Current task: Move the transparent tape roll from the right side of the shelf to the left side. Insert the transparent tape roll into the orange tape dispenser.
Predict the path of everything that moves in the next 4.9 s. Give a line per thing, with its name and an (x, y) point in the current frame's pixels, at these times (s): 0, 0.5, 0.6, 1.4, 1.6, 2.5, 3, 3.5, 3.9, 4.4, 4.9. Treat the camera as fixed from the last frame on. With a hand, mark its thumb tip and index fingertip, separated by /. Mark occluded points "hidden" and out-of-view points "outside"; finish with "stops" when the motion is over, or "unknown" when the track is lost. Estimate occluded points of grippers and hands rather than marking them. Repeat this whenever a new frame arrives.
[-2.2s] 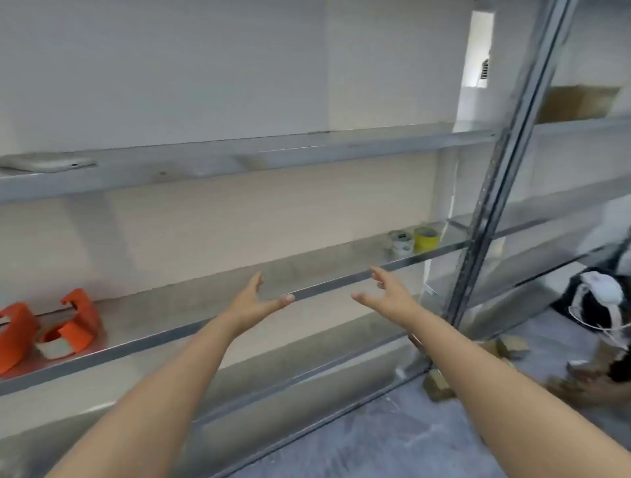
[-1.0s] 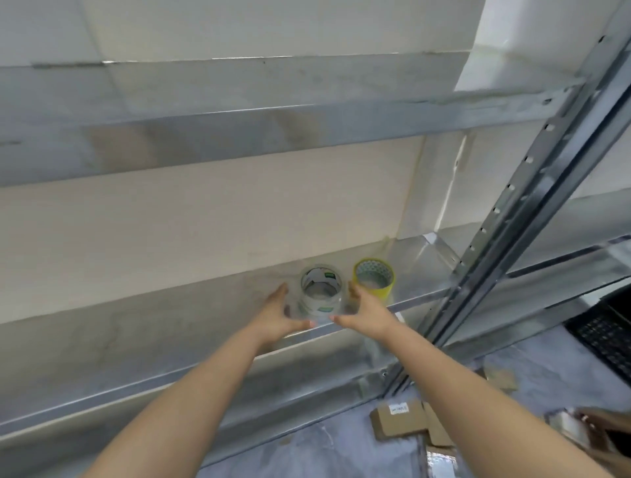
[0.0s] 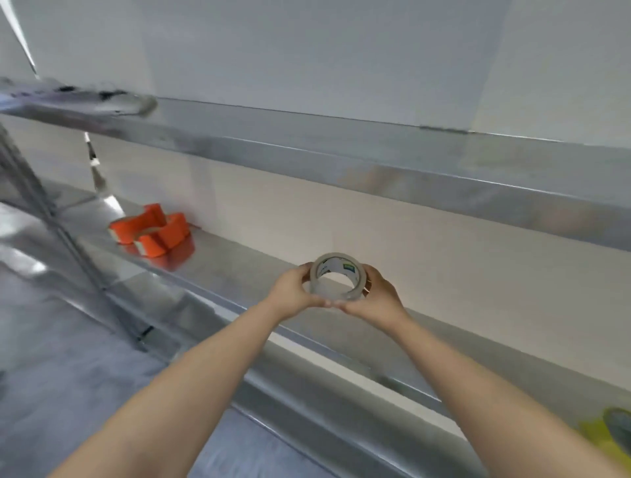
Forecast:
transparent tape roll: (337, 277) (218, 253) (204, 250) (186, 242) (185, 241) (170, 245) (155, 243) stops
orange tape dispenser: (164, 237) (164, 237) (164, 237) (164, 237) (164, 237) (164, 237) (164, 237) (164, 237) (162, 222) (156, 204) (157, 212)
empty tape core: (147, 243) (147, 243) (147, 243) (147, 243) (147, 243) (147, 243) (147, 243) (144, 238) (133, 222) (112, 204) (86, 199)
left hand: (332, 309)/(324, 270) (212, 280)/(215, 247) (197, 275)/(201, 244) (181, 261)/(189, 238) (184, 262)/(191, 240) (168, 262)/(178, 244) (145, 238)/(155, 221) (135, 254)/(146, 235) (129, 216)/(144, 221) (120, 208)/(127, 208) (116, 204)/(125, 206)
right hand: (328, 304)/(346, 269) (210, 276)/(229, 247) (195, 273)/(217, 245) (175, 258)/(201, 240) (168, 256)/(198, 239) (164, 259)/(192, 247) (158, 241)/(193, 219) (136, 242)/(156, 234) (136, 225)/(149, 221) (130, 205)/(160, 191) (88, 206)/(118, 193)

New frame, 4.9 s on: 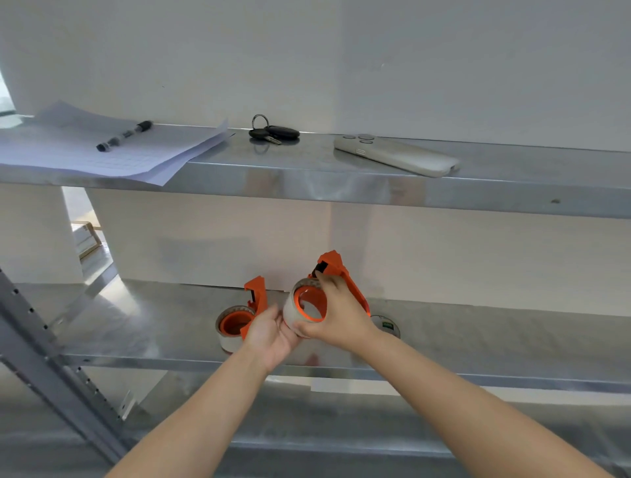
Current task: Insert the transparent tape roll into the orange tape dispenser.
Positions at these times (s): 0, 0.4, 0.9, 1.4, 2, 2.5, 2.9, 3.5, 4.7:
transparent tape roll: (386, 328) (386, 328) (386, 328) (380, 333) (337, 305) (320, 320) (319, 322) (319, 330) (319, 333)
orange tape dispenser: (326, 290) (309, 303) (300, 306) (304, 307) (322, 315) (335, 304) (331, 307) (331, 308) (332, 314)
empty tape core: (306, 306) (415, 259) (446, 342) (452, 343) stops
left hand: (282, 297)/(309, 296) (275, 311)/(284, 304) (267, 316)/(279, 310) (269, 311)/(281, 306) (294, 301)/(323, 304) (303, 290)/(328, 299) (298, 292)/(321, 297) (322, 307)/(325, 307) (338, 336)/(318, 317)
right hand: (291, 315)/(305, 280) (395, 268)/(403, 252) (432, 352)/(452, 321) (375, 338)/(377, 342) (338, 328)/(337, 325) (320, 351)/(324, 334) (367, 317)/(365, 314) (355, 282)/(349, 284) (349, 273)/(343, 261)

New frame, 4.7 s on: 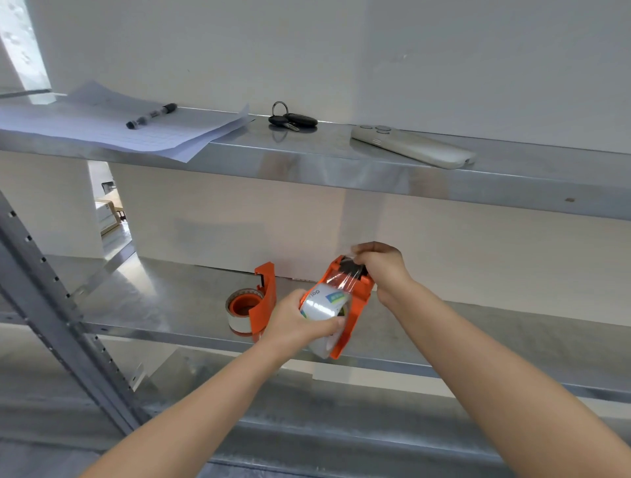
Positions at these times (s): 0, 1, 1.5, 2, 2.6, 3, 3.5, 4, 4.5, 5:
orange tape dispenser: (338, 301) (343, 305) (346, 312) (332, 295) (334, 306) stops
left hand: (343, 320)/(324, 301) (339, 328)/(323, 309) (338, 332)/(324, 310) (317, 302)/(316, 291) (315, 305)/(334, 311) (318, 301)/(322, 318) (310, 307)/(313, 310) (316, 307)/(310, 306) (329, 305)/(309, 299) (392, 316)/(368, 284)
right hand: (357, 262)/(352, 249) (354, 279)/(345, 278) (361, 284)/(347, 279) (356, 289)/(333, 293) (336, 326)/(336, 304) (341, 321)/(343, 302) (340, 324)/(342, 300) (335, 319)/(345, 307) (339, 321)/(355, 305) (404, 320)/(425, 295)

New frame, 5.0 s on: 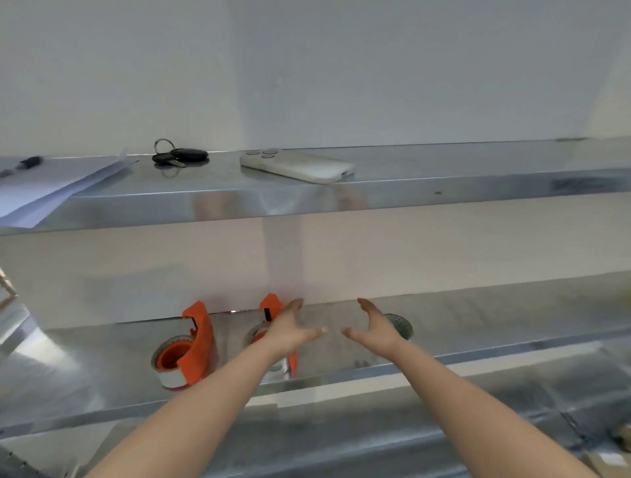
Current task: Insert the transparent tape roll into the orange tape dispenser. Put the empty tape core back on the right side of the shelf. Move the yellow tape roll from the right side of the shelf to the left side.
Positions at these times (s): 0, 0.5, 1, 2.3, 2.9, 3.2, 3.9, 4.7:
empty tape core: (396, 328) (392, 332) (407, 324) outside outside outside (607, 298) (607, 296)
left hand: (326, 329)/(301, 301) (398, 351)/(371, 313) (409, 339)/(399, 313) outside outside outside (626, 308)/(593, 280) outside/(630, 278)
right hand: (340, 328)/(358, 298) (399, 356)/(419, 324) (405, 336)/(418, 316) outside outside outside outside/(623, 290) outside

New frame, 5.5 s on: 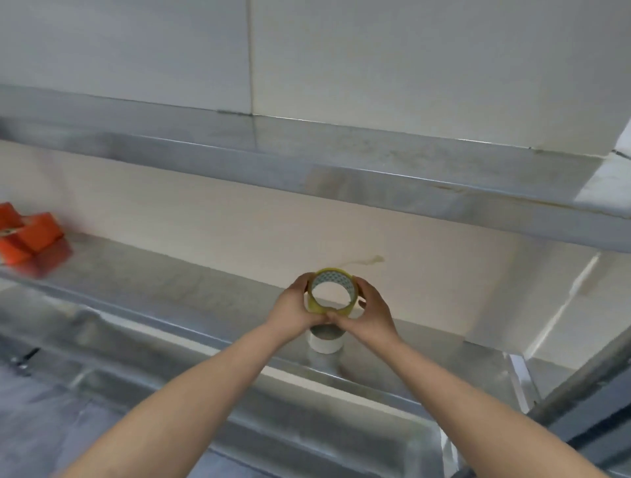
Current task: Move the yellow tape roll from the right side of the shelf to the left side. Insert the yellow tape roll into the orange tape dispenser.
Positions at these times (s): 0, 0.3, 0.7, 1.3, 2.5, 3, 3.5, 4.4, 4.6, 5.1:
yellow tape roll: (331, 293) (239, 293) (124, 292) outside (55, 251) (51, 257) (57, 258) stops
orange tape dispenser: (7, 219) (7, 219) (7, 219) (7, 219) (7, 219) (7, 219) (7, 219) (2, 236) outside outside
left hand: (334, 318)/(319, 278) (244, 319)/(226, 278) (123, 318)/(115, 277) outside (45, 266)/(49, 241) (33, 270)/(50, 247) (36, 271)/(60, 248) outside outside outside
right hand: (325, 314)/(343, 280) (231, 318)/(246, 280) (105, 320)/(137, 276) outside (36, 263)/(64, 244) (28, 266)/(63, 249) (35, 267)/(75, 249) outside outside outside

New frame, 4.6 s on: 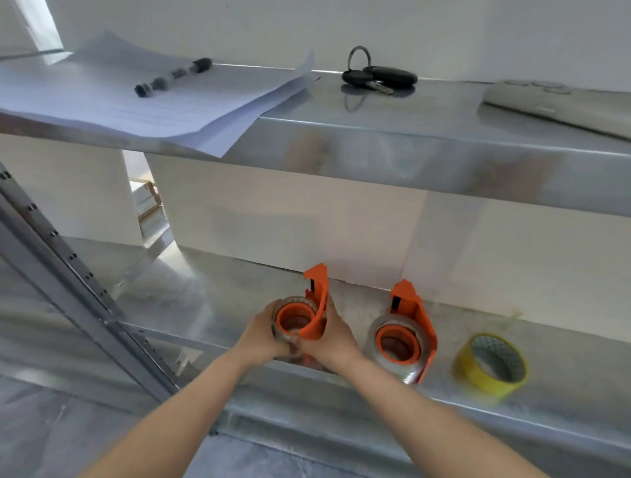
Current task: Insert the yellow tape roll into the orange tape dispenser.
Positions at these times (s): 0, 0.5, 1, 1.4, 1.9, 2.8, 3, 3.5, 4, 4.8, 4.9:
yellow tape roll: (492, 364) (492, 364) (492, 364) (492, 364) (492, 364) (492, 364) (492, 364) (492, 364) (496, 338) (433, 372) (431, 376)
orange tape dispenser: (307, 307) (321, 288) (385, 301) (419, 320) (443, 310) (396, 315) (390, 313) (383, 312) (350, 314) (408, 315) (419, 319)
empty tape core: (295, 321) (309, 307) (374, 331) (427, 369) (476, 382) (619, 361) (605, 393) (628, 402) stops
left hand: (302, 354)/(298, 307) (320, 340)/(304, 290) (369, 358)/(359, 307) (370, 335)/(410, 343) (399, 338)/(440, 340) (356, 336)/(382, 343) (353, 335)/(379, 339) (347, 334)/(373, 337) (309, 339)/(333, 339) (362, 328)/(430, 350) (365, 325)/(437, 348)
right hand: (278, 336)/(310, 286) (319, 326)/(322, 278) (429, 348)/(405, 310) (474, 369)/(452, 322) (440, 422)/(461, 320) (574, 359)/(607, 321) (567, 389)/(596, 350) (509, 384)/(522, 331) (480, 344)/(513, 311) (440, 416)/(417, 303) (440, 424)/(412, 312)

